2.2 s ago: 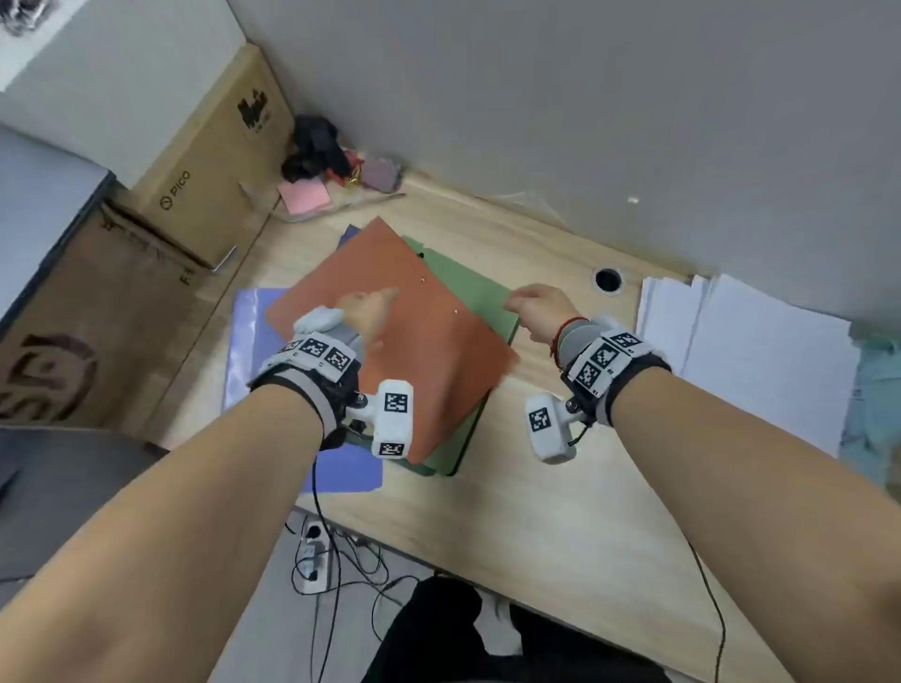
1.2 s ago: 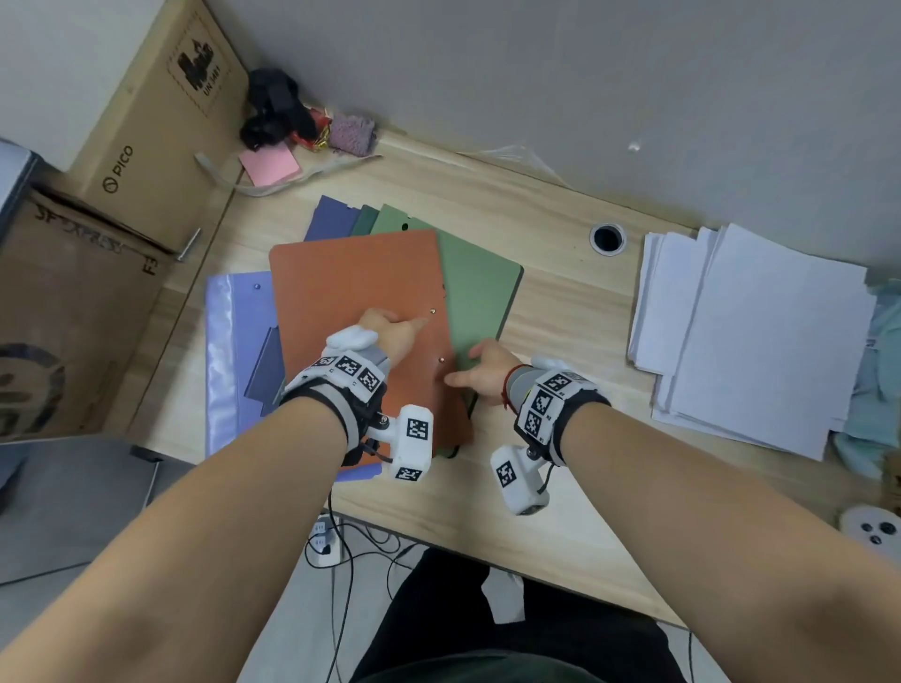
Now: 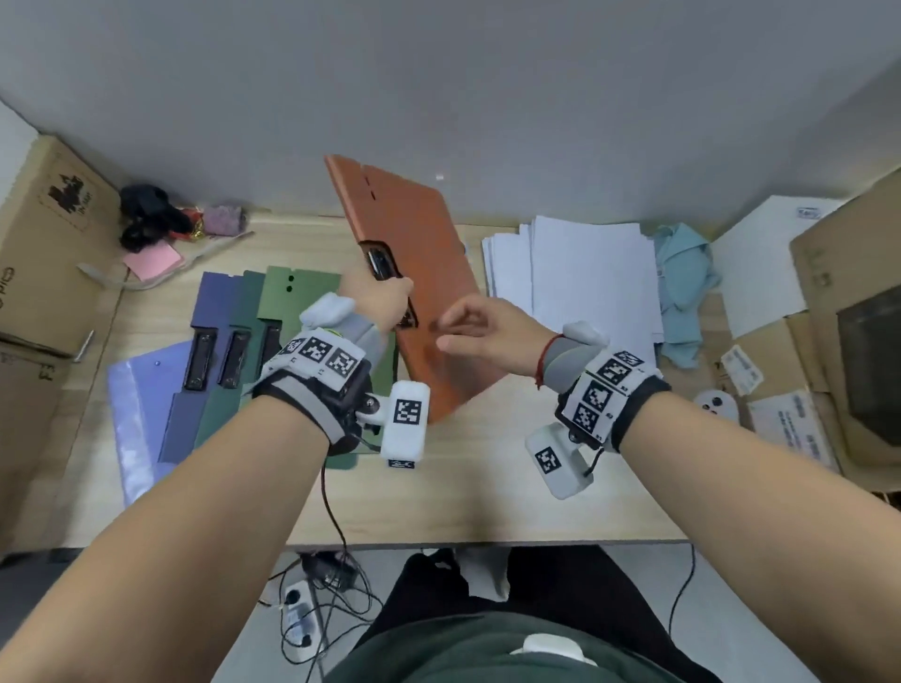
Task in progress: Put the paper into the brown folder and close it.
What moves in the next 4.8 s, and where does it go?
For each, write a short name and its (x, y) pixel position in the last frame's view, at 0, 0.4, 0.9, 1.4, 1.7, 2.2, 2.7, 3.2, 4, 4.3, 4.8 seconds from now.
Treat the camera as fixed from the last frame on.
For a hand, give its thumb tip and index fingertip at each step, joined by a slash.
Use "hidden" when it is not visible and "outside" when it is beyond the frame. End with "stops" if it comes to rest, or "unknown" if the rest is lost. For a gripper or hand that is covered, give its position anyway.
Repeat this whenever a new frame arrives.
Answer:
brown folder: (420, 282) (504, 343) (507, 376) (518, 371) (457, 383) (429, 387) (444, 386) (435, 381) (441, 391) stops
white paper sheaf: (594, 286) (594, 286) (594, 286) (594, 286) (594, 286) (594, 286) (594, 286) (588, 291) (593, 268) (547, 216) (503, 236)
left hand: (410, 278)/(400, 274) (468, 324)/(451, 323) (495, 377)/(453, 383) (506, 275)/(476, 291) (385, 309)/(354, 258) (371, 397)/(356, 381) (440, 324)/(433, 326) (548, 333)/(532, 307) (543, 324)/(518, 301) (520, 305)/(476, 273) (454, 279)/(442, 273)
right hand: (438, 344)/(443, 330) (551, 331)/(561, 336) (555, 361)/(560, 360) (526, 277)/(512, 321) (468, 307)/(459, 331) (485, 371)/(494, 371) (540, 311)/(544, 318) (632, 304)/(646, 309) (641, 269)/(629, 260) (606, 234)/(587, 223) (562, 277)/(554, 262)

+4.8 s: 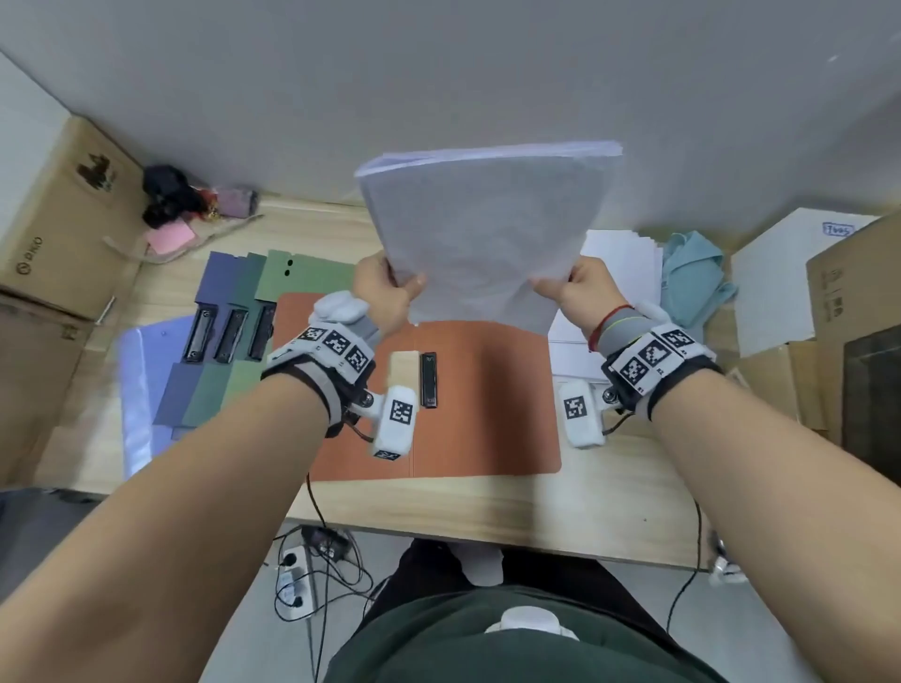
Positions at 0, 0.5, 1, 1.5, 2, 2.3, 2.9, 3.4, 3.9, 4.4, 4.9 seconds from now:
brown folder: (422, 391) (422, 391) (422, 391) (422, 391) (422, 391) (422, 391) (422, 391) (422, 391) (422, 391) (422, 391) (398, 376)
white paper sheaf: (486, 237) (482, 294) (487, 297) (481, 352) (506, 366) (501, 367) (488, 366) (482, 373) stops
left hand: (422, 279)/(413, 272) (425, 290)/(420, 274) (429, 308)/(422, 302) (423, 340)/(420, 345) (442, 376)/(414, 378) (441, 379)/(423, 380) (425, 381)/(425, 373) (426, 379)/(425, 373) (442, 378)/(423, 379) (442, 379)/(416, 383) (350, 384)/(300, 361)
right hand: (532, 284)/(527, 267) (529, 291)/(528, 269) (533, 301)/(534, 296) (511, 341)/(533, 343) (531, 363)/(544, 367) (528, 365)/(539, 368) (516, 362)/(534, 367) (510, 369)/(539, 368) (512, 367)/(531, 371) (543, 365)/(545, 363) (430, 362)/(445, 339)

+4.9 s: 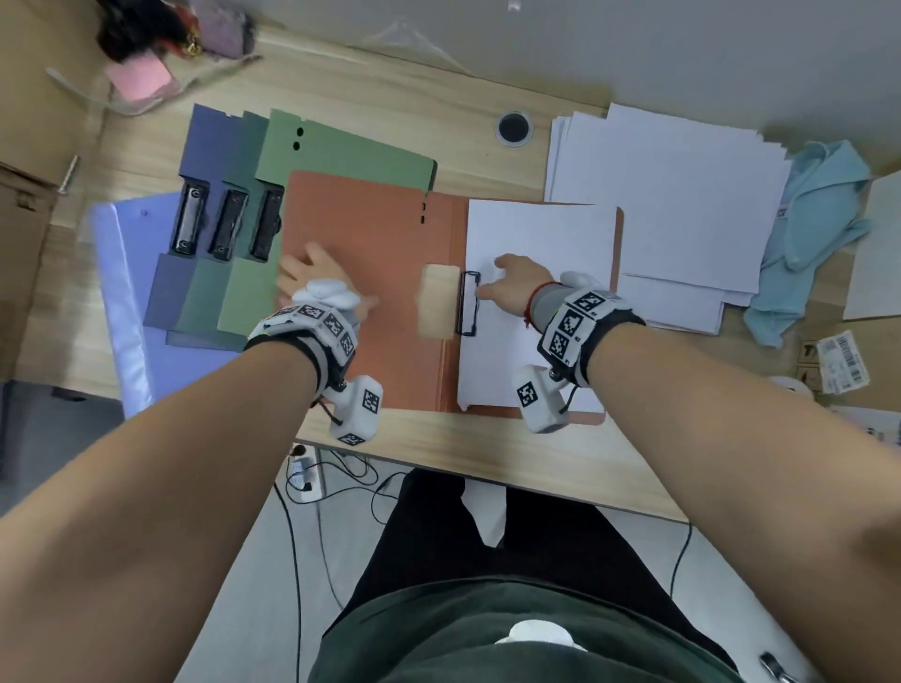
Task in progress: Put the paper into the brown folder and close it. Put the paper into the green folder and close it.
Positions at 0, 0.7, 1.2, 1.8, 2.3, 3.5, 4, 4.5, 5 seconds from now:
brown folder: (436, 296) (413, 291) (567, 315) (561, 313) (558, 283) (439, 177) (474, 149) stops
light green folder: (338, 158) (338, 158) (338, 158) (338, 158) (338, 158) (290, 248) (307, 253) (310, 253) (398, 233)
left hand: (379, 300)/(320, 266) (379, 173)/(335, 191) (521, 250)/(505, 267) (511, 310)/(456, 292) (454, 278)/(440, 237) (320, 273)/(258, 235) (282, 244)/(197, 207) (231, 184)/(202, 242) (300, 147)/(280, 219)
right hand: (481, 286)/(499, 256) (464, 267)/(482, 262) (635, 210)/(610, 240) (598, 302)/(610, 311) (605, 271)/(606, 258) (477, 198)/(488, 174) (347, 225)/(367, 224) (329, 251)/(357, 236) (433, 219)/(445, 221)

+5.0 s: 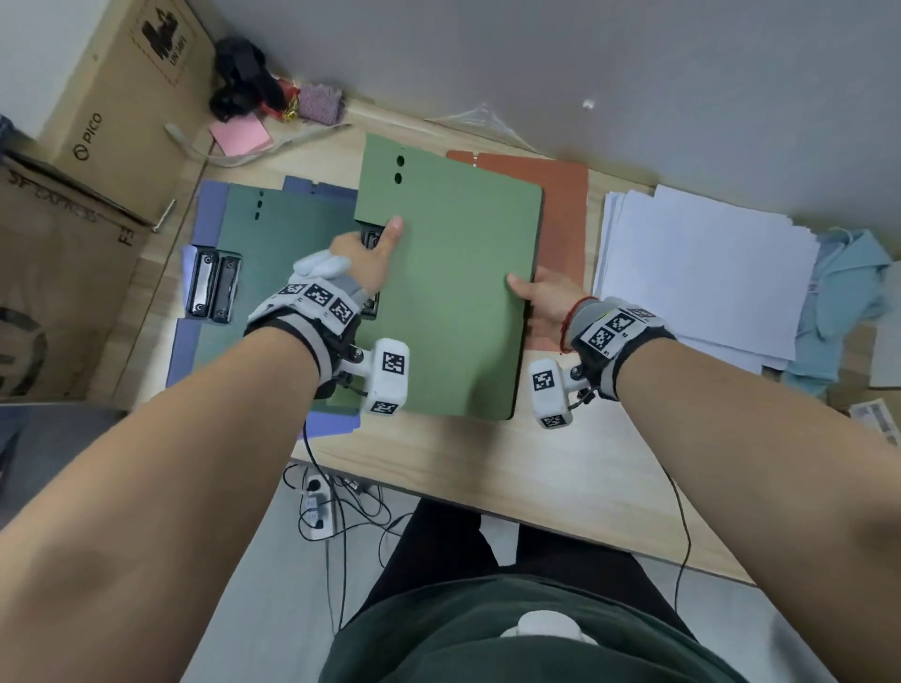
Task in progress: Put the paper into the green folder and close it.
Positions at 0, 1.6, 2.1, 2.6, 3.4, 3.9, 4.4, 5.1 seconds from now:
light green folder: (448, 282) (590, 378) (632, 395) (537, 368) (535, 356) (536, 352) (519, 378) (519, 378)
white paper sheaf: (721, 272) (721, 272) (721, 272) (721, 272) (721, 272) (721, 272) (728, 248) (662, 170)
left hand: (405, 213)/(374, 272) (574, 374)/(531, 370) (693, 272)/(589, 300) (455, 253)/(483, 196) (543, 319)/(528, 304) (626, 334)/(638, 305) (618, 333)/(630, 303) (632, 258)/(576, 199)
right hand: (507, 279)/(512, 279) (640, 379)/(660, 366) (674, 280)/(624, 329) (580, 348)/(583, 354) (672, 338)/(667, 337) (730, 322)/(724, 334) (746, 292)/(752, 307) (823, 189)/(819, 154)

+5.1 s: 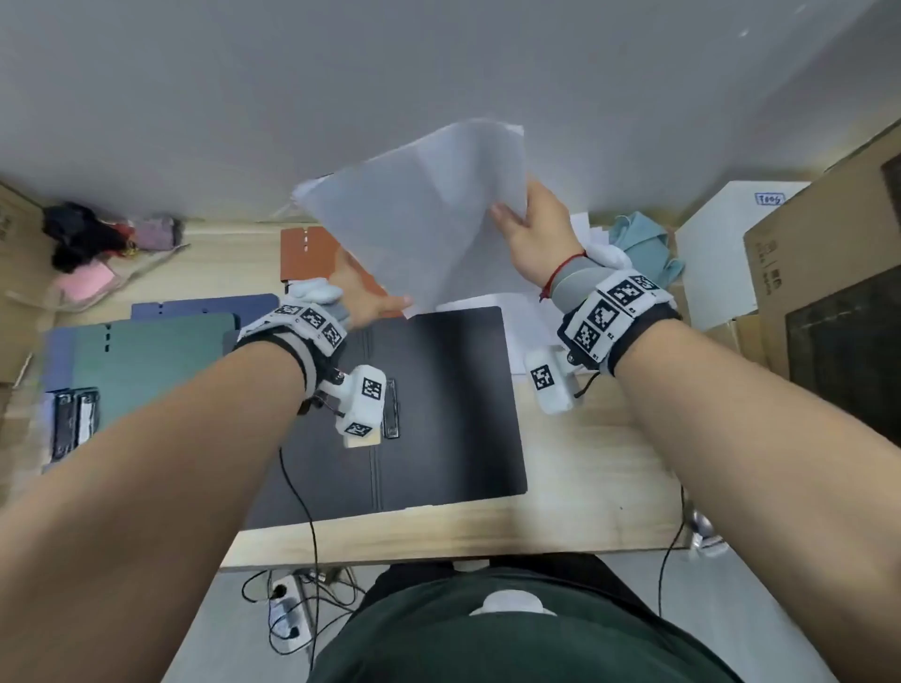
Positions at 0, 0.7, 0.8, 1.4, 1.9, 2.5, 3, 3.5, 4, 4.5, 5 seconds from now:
white paper sheaf: (422, 218) (438, 298) (438, 300) (428, 320) (442, 373) (454, 373) (429, 378) (426, 330) (444, 302) (478, 390) (461, 392)
left hand: (415, 294)/(365, 259) (381, 290)/(368, 277) (384, 292)/(370, 289) (378, 299)/(366, 295) (399, 336)/(389, 335) (412, 339)/(413, 344) (388, 338)/(387, 336) (374, 310)/(370, 301) (368, 333)/(371, 318) (392, 408)/(380, 402) (395, 410)/(380, 404)
right hand: (500, 208)/(492, 184) (474, 273)/(477, 250) (479, 282)/(481, 261) (507, 310)/(505, 295) (571, 334)/(600, 321) (557, 324)/(578, 315) (586, 330)/(594, 308) (477, 302)/(479, 304) (479, 315)/(487, 307) (505, 377)/(529, 370) (487, 381)/(513, 376)

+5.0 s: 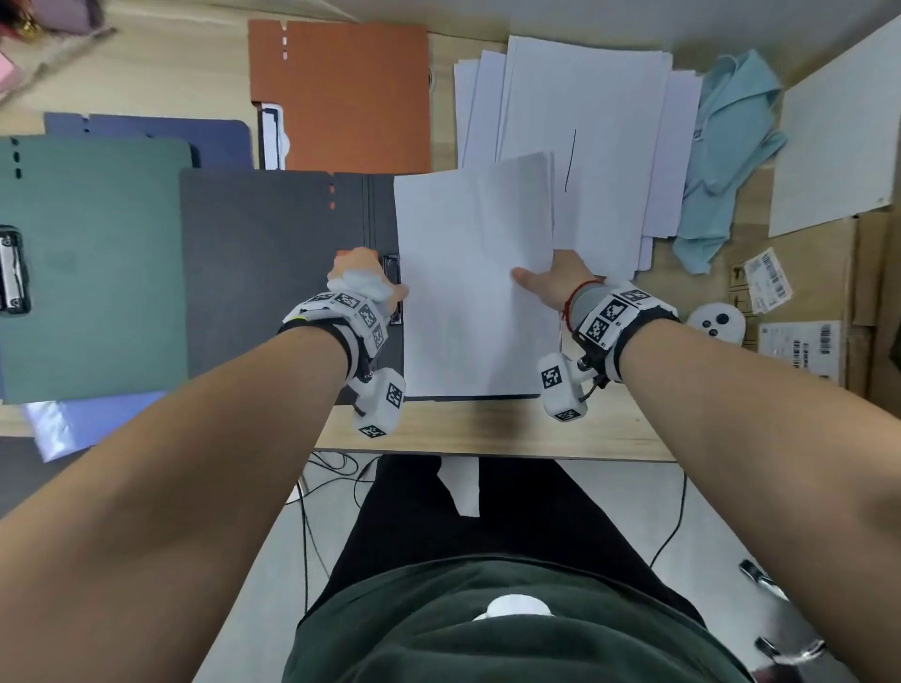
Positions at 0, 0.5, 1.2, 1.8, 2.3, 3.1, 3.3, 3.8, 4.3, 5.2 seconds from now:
light green folder: (359, 282) (359, 282) (359, 282) (325, 295) (291, 293) (372, 286) (370, 286) (355, 293) (403, 280) (330, 114)
white paper sheaf: (476, 279) (473, 280) (458, 283) (426, 293) (396, 280) (475, 271) (475, 275) (476, 280) (482, 270) hidden
left hand: (399, 292)/(381, 284) (405, 287)/(385, 287) (398, 292)/(384, 285) (364, 300)/(342, 287) (334, 294)/(310, 293) (321, 273)/(263, 243) (290, 293)/(201, 264) (250, 252)/(180, 256) (407, 140)/(387, 212) (268, 159)/(266, 191)
right hand: (514, 267)/(543, 265) (505, 269)/(530, 272) (492, 272)/(519, 272) (518, 251)/(535, 234) (533, 230)/(557, 215) (519, 234)/(539, 230) (524, 239)/(554, 228) (537, 249)/(560, 242) (509, 204)/(494, 221) (422, 168)/(431, 166)

